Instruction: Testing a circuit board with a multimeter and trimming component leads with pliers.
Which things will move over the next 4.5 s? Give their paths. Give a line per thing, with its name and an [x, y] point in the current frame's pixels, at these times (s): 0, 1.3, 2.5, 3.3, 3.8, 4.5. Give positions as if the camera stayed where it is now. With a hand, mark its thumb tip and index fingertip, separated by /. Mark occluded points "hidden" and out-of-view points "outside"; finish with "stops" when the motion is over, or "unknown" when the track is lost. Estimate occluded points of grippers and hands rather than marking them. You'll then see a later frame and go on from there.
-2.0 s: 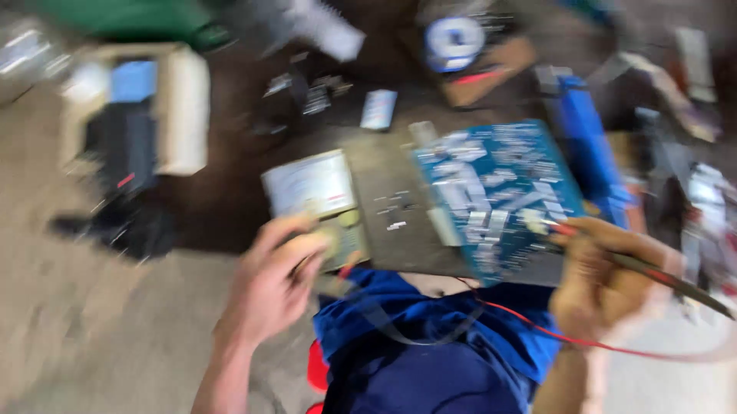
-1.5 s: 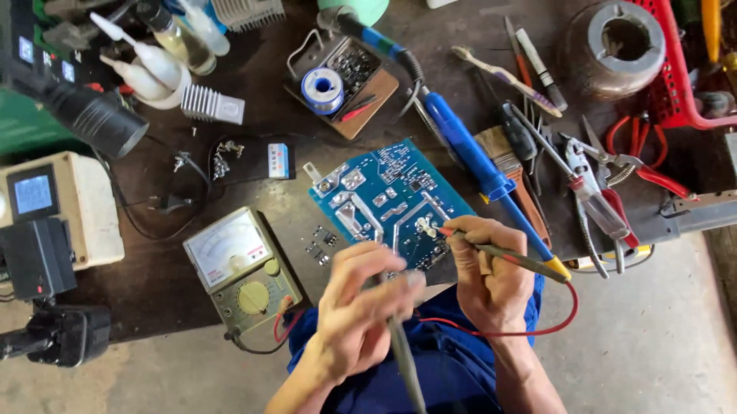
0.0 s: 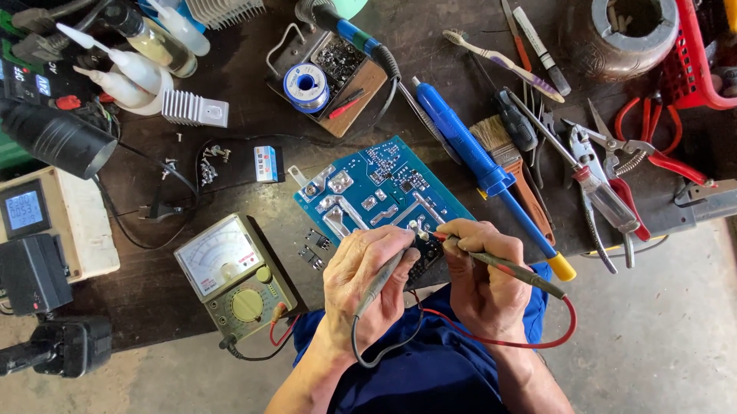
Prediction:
black test probe: [381, 278] [376, 283] [375, 288] [371, 288] [360, 300] [362, 295]
left hand: [412, 256]/[413, 238] [412, 260]/[416, 246] [415, 261]/[414, 246] [408, 261]/[409, 247] [397, 267]/[396, 251] [399, 262]/[399, 246]

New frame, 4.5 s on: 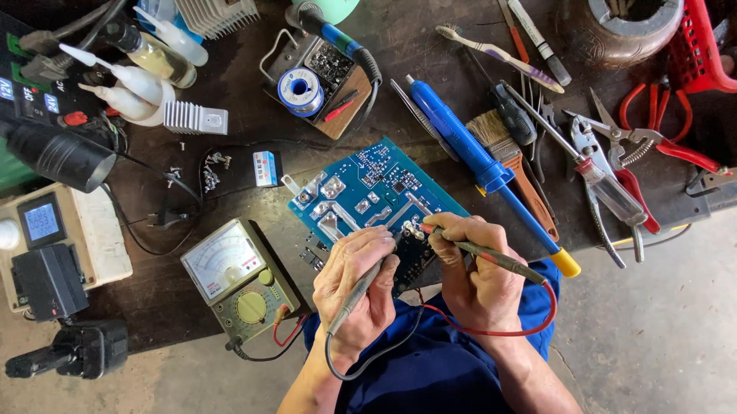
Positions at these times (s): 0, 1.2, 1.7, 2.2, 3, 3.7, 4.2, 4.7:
red-tipped test probe: [486, 253] [496, 261] [491, 263] [490, 262] [472, 266] [472, 261] [518, 262] [536, 295]
black test probe: [357, 294] [364, 253] [362, 252] [362, 252] [365, 251] [365, 252] [367, 257] [368, 286]
left hand: [394, 260]/[393, 244] [397, 241]/[403, 231] [398, 237]/[402, 227] [397, 238]/[401, 228] [398, 234]/[402, 228] [398, 236]/[401, 230] [399, 240]/[406, 233] [406, 252]/[413, 239]
right hand: [444, 236]/[452, 236] [434, 247]/[449, 246] [432, 245]/[447, 245] [430, 243]/[445, 244] [413, 244]/[425, 246] [415, 243]/[429, 245] [460, 252]/[471, 249] [475, 277]/[491, 276]

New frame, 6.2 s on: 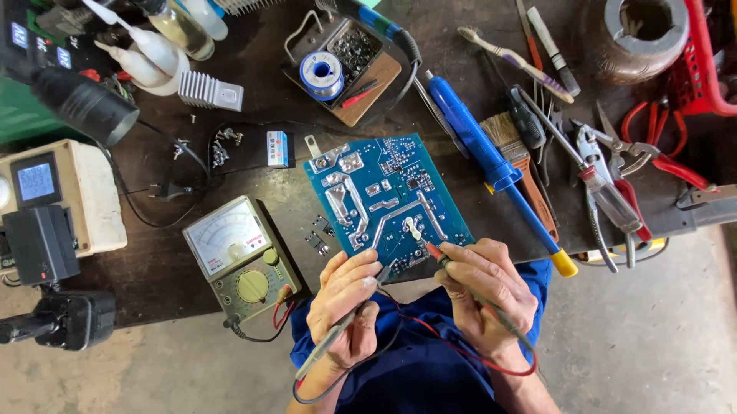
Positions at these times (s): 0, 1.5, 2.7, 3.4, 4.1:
red-tipped test probe: [481, 299] [431, 347] hidden hidden hidden
black test probe: [337, 329] [407, 360] hidden hidden hidden
left hand: [372, 306]/[374, 286] [293, 327]/[253, 327] [436, 245]/[467, 237] [336, 267]/[316, 251] [318, 257]/[292, 248]
right hand: [440, 277]/[451, 268] [407, 346]/[406, 318] [434, 253]/[432, 245] [479, 279]/[473, 273] [636, 244]/[666, 234]

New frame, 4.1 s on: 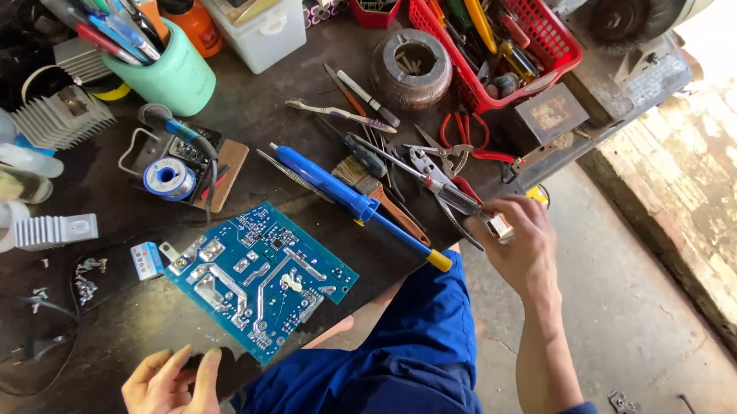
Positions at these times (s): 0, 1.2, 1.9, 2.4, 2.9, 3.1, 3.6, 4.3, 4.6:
silver slip-joint pliers: [438, 189] [438, 189] [438, 189] [465, 197] [418, 348] [340, 377] [321, 388] [323, 392] [332, 395]
small black transistor: hidden [189, 351] [187, 368] [205, 373] [247, 389] [247, 397] [256, 408] [264, 408] [271, 411]
clear-handled screwdriver: [434, 185] [418, 196] [404, 192] stops
left hand: [218, 346]/[188, 349] [196, 350]/[179, 343] [182, 380]/[173, 369] [201, 384]/[189, 370] [238, 403]/[233, 389] [241, 407]/[236, 390] outside/[245, 403] outside/[259, 406] [265, 412]/[267, 405]
right hand: [472, 224]/[488, 209] [445, 222]/[453, 215] [480, 219]/[483, 213] [481, 225]/[488, 233] [429, 362]/[415, 352] [372, 383]/[353, 370] [360, 386]/[343, 372] [368, 379]/[349, 378] [378, 382]/[362, 381]

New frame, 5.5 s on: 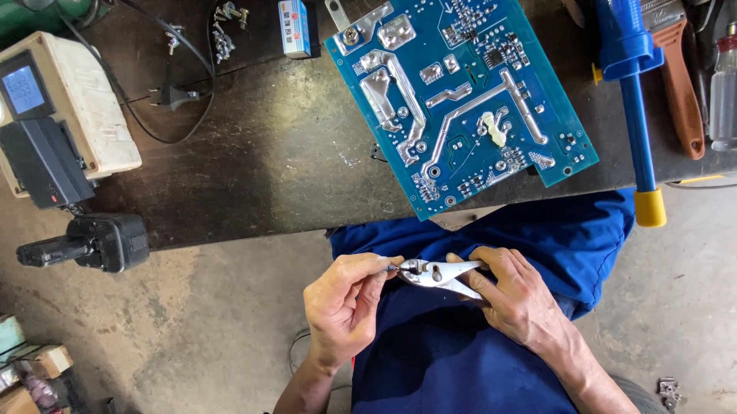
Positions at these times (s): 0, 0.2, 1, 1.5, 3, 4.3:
silver slip-joint pliers: [446, 276] [445, 275] [444, 270] [444, 271] outside [446, 259]
small black transistor: [393, 269] [394, 269] [387, 262] [383, 258] [295, 127] [291, 121]
small black transistor: [379, 153] [379, 153] [379, 153] [379, 153] [379, 153] [367, 234]
left hand: [384, 274]/[388, 264] [386, 278]/[390, 266] [386, 264]/[384, 250] [383, 262]/[379, 250] [289, 143]/[268, 170] [356, 245]/[352, 224]
right hand: [470, 282]/[463, 264] [471, 281]/[460, 262] [463, 285]/[465, 273] [459, 297]/[454, 274] [734, 222]/[694, 218] [463, 283]/[455, 259]

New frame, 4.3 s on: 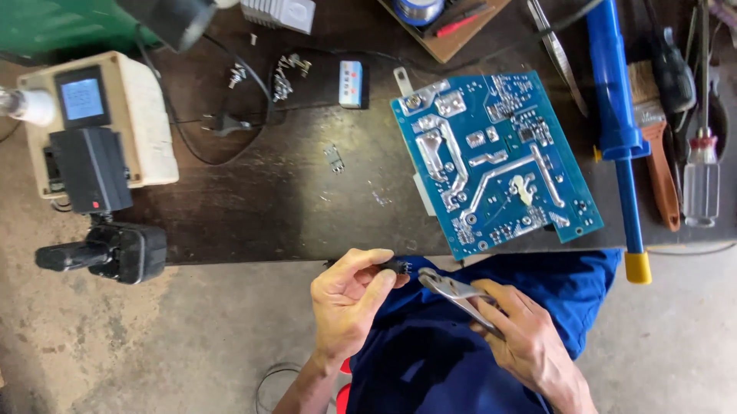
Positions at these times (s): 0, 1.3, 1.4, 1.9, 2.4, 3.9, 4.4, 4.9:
silver slip-joint pliers: [463, 297] [455, 301] [454, 301] [453, 301] [454, 302] hidden [723, 175] [726, 160]
small black transistor: [395, 267] [408, 277] [408, 277] [406, 275] [408, 279] hidden [309, 121] [309, 121]
black power plug with cord: [226, 123] [226, 123] [226, 123] [226, 123] [226, 123] [226, 123] [215, 125] [228, 183]
left hand: [392, 275]/[392, 256] [403, 281]/[403, 260] [403, 281]/[402, 260] [403, 279]/[404, 261] [404, 282]/[408, 263] [322, 115]/[303, 89] [246, 140]/[243, 132] [250, 126]/[231, 103]
right hand: [475, 321]/[470, 298] [464, 322]/[466, 302] [464, 321]/[467, 305] [464, 320]/[466, 305] [465, 327]/[460, 304] [692, 268]/[683, 251] [693, 204]/[701, 211] [688, 200]/[709, 198]

